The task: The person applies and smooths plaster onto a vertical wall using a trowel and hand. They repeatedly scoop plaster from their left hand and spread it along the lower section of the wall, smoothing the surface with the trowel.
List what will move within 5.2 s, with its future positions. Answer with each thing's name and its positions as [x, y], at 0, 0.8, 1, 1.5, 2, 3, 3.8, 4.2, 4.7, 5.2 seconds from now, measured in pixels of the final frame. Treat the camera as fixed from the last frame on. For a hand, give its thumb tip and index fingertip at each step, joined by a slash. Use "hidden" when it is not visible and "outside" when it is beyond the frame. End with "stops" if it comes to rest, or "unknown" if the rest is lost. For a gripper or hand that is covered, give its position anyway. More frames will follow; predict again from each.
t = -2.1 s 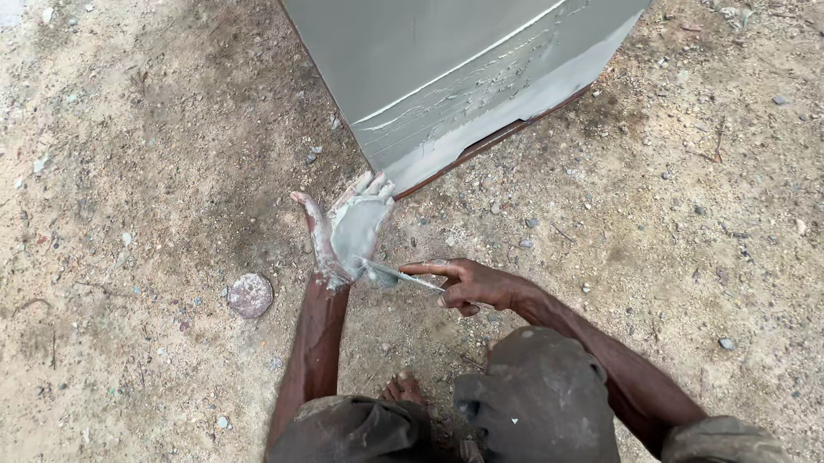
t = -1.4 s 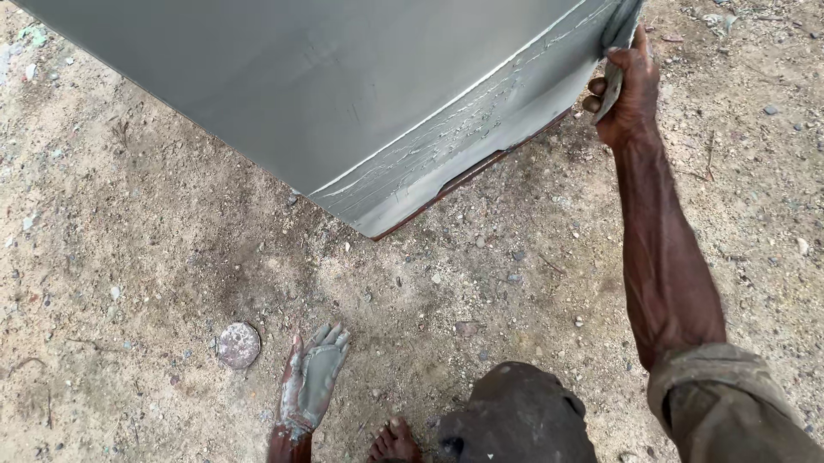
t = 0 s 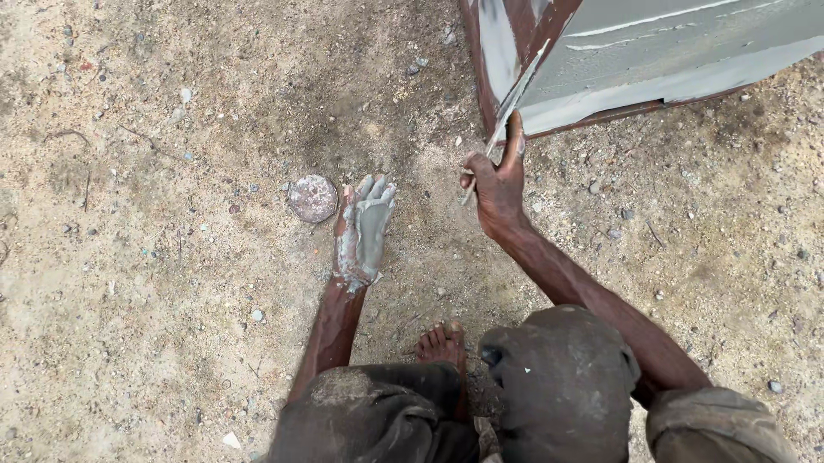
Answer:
T-shaped plastering trowel: [507, 109] [505, 200] [664, 161] outside outside outside [771, 188] outside outside outside
left hand: [348, 191]/[373, 179] [394, 146]/[443, 104] [397, 130]/[434, 103] [394, 143]/[414, 150] [434, 131]/[454, 144] [648, 102]/[734, 115] [596, 132]/[647, 124] [593, 127]/[664, 122] [573, 146]/[616, 143] [570, 137]/[615, 135]
right hand: [475, 160]/[521, 114] [528, 261]/[514, 195] [640, 219]/[656, 169] [789, 113]/outside outside outside/[805, 210] [776, 227]/[741, 189] outside outside outside

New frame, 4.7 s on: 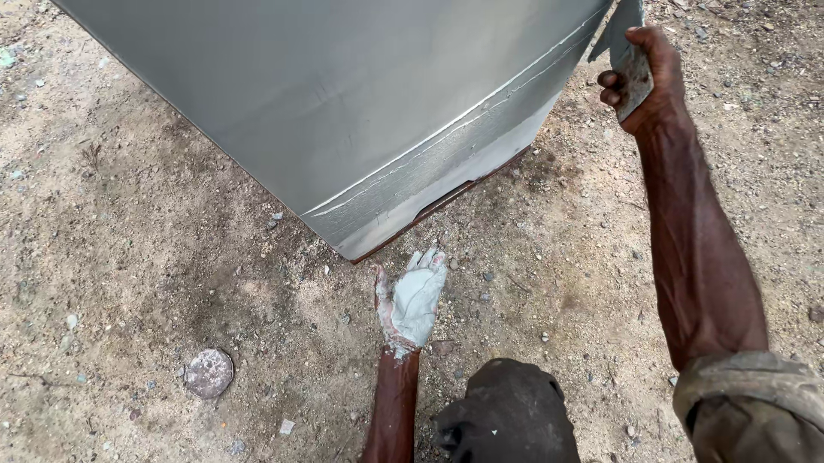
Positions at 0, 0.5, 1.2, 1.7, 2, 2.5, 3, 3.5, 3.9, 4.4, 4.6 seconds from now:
T-shaped plastering trowel: [627, 45] [592, 54] [457, 295] [618, 75] [630, 31] [599, 52] [396, 197] [360, 281] [373, 326] [502, 293] [506, 283]
left hand: [378, 270]/[419, 249] [373, 264]/[416, 243] [403, 240]/[441, 213] [338, 286]/[378, 255] [298, 305]/[337, 272] [274, 315]/[312, 282] [271, 291]/[301, 273] [244, 318]/[286, 283] [243, 336]/[279, 276] [340, 310]/[396, 267] [337, 287]/[404, 254]
right hand: [631, 38]/[628, 39] [595, 54]/[600, 50] [502, 344]/[478, 293] [624, 82]/[613, 87] [639, 23]/[632, 29] [602, 37]/[599, 45] [387, 210]/[416, 174] [390, 313]/[352, 290] [413, 363]/[385, 318] [522, 316]/[488, 295] [529, 304]/[499, 282]

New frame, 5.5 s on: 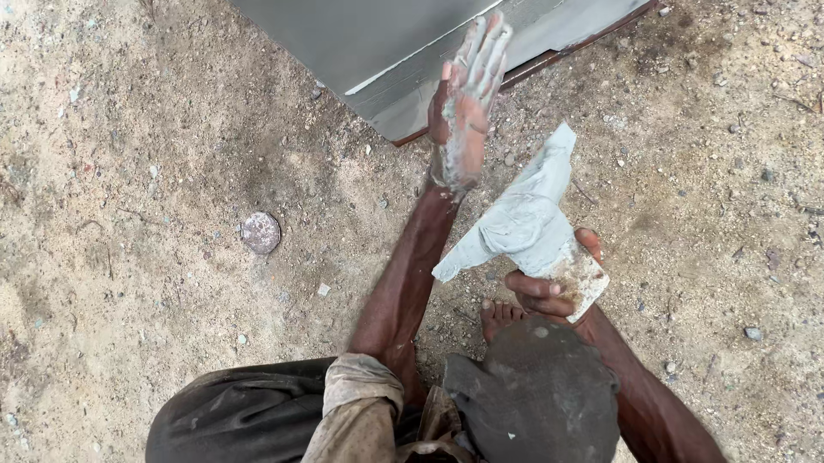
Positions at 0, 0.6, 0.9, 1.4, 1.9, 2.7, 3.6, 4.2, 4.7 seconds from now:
T-shaped plastering trowel: [530, 231] [530, 226] [537, 241] [511, 169] [530, 185] [494, 207] outside outside [656, 2]
left hand: [460, 90]/[480, 52] [495, 121]/[499, 85] [434, 105]/[528, 98] [439, 132]/[504, 120] [381, 142]/[428, 103] [459, 108]/[514, 112] [402, 203]/[425, 199] [400, 207]/[421, 205] [411, 194]/[429, 189]
right hand: [584, 231]/[514, 228] [592, 229]/[517, 226] [593, 232]/[519, 235] [534, 234]/[532, 163] [545, 240]/[539, 186] [525, 261]/[520, 217] outside [582, 0]/outside [629, 26]/outside

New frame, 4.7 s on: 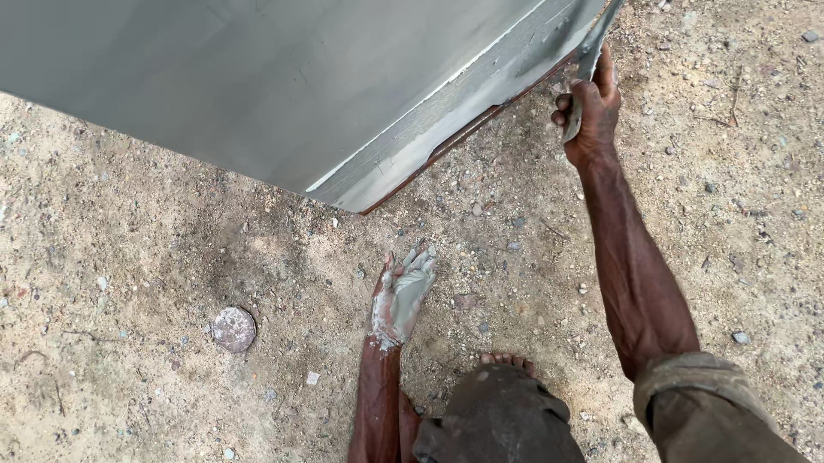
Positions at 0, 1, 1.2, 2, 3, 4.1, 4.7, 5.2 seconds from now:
T-shaped plastering trowel: [588, 62] [462, 177] [447, 244] [563, 131] [398, 173] [400, 280] [460, 264] [576, 192]
left hand: [392, 266]/[410, 256] [385, 216]/[413, 197] [403, 209]/[433, 177] [369, 229]/[404, 214] [283, 328]/[312, 298] [312, 314]/[347, 277] [305, 297]/[335, 237] [349, 255]/[410, 208]
right hand: [570, 86]/[606, 42] [462, 230]/[474, 172] [482, 304]/[461, 247] [574, 150]/[559, 139] [376, 190]/[419, 161] [435, 305]/[395, 291] [497, 311]/[473, 257] [568, 228]/[567, 196]

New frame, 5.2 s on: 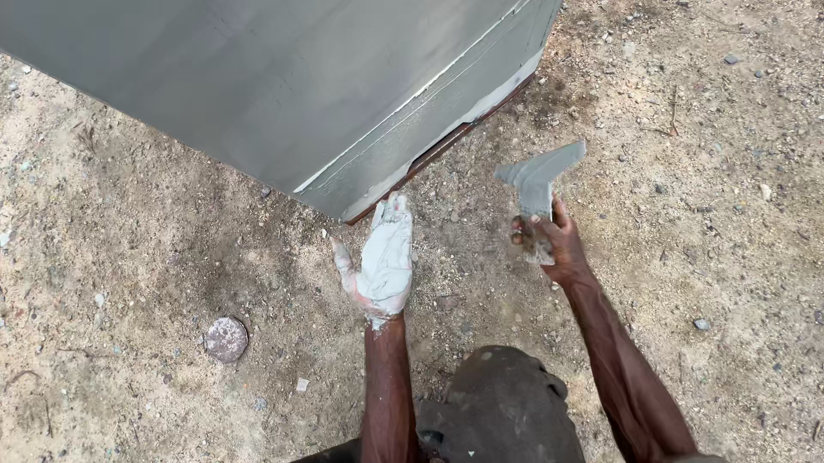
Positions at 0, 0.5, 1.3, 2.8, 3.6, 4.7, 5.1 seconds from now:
T-shaped plastering trowel: [536, 189] [538, 67] [517, 203] outside [425, 271] outside [492, 81]
left hand: [333, 245]/[388, 204] [318, 273]/[359, 244] [371, 214]/[425, 175] [347, 253]/[387, 230] [362, 224]/[408, 185] [291, 296]/[323, 260] [286, 285]/[314, 257]
right hand: [530, 221]/[529, 194] [536, 109]/[545, 63] [555, 231]/[520, 209] outside [474, 315]/[448, 266] outside [493, 83]/[500, 80]

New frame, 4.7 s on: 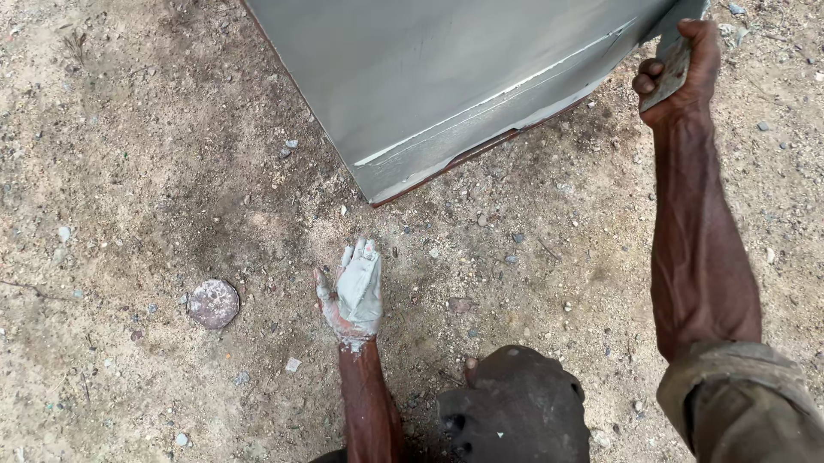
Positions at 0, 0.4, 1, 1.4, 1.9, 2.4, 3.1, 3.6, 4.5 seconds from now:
T-shaped plastering trowel: [675, 36] [572, 98] [352, 207] [415, 231] [487, 251] [508, 302] [496, 269] [541, 259] [592, 122]
left hand: [311, 274]/[349, 242] [303, 260]/[335, 236] [287, 216]/[319, 194] [312, 238]/[352, 210] [328, 244]/[395, 203] [440, 215]/[494, 208] [445, 215]/[497, 185] [485, 190]/[511, 185] [385, 266]/[417, 257]
right hand: [683, 25]/[678, 29] [578, 102]/[576, 99] [354, 244]/[368, 197] [427, 283]/[396, 247] [492, 289]/[485, 237] [551, 299]/[496, 297] [528, 328]/[513, 270] [559, 312]/[552, 255] [622, 112]/[585, 113]

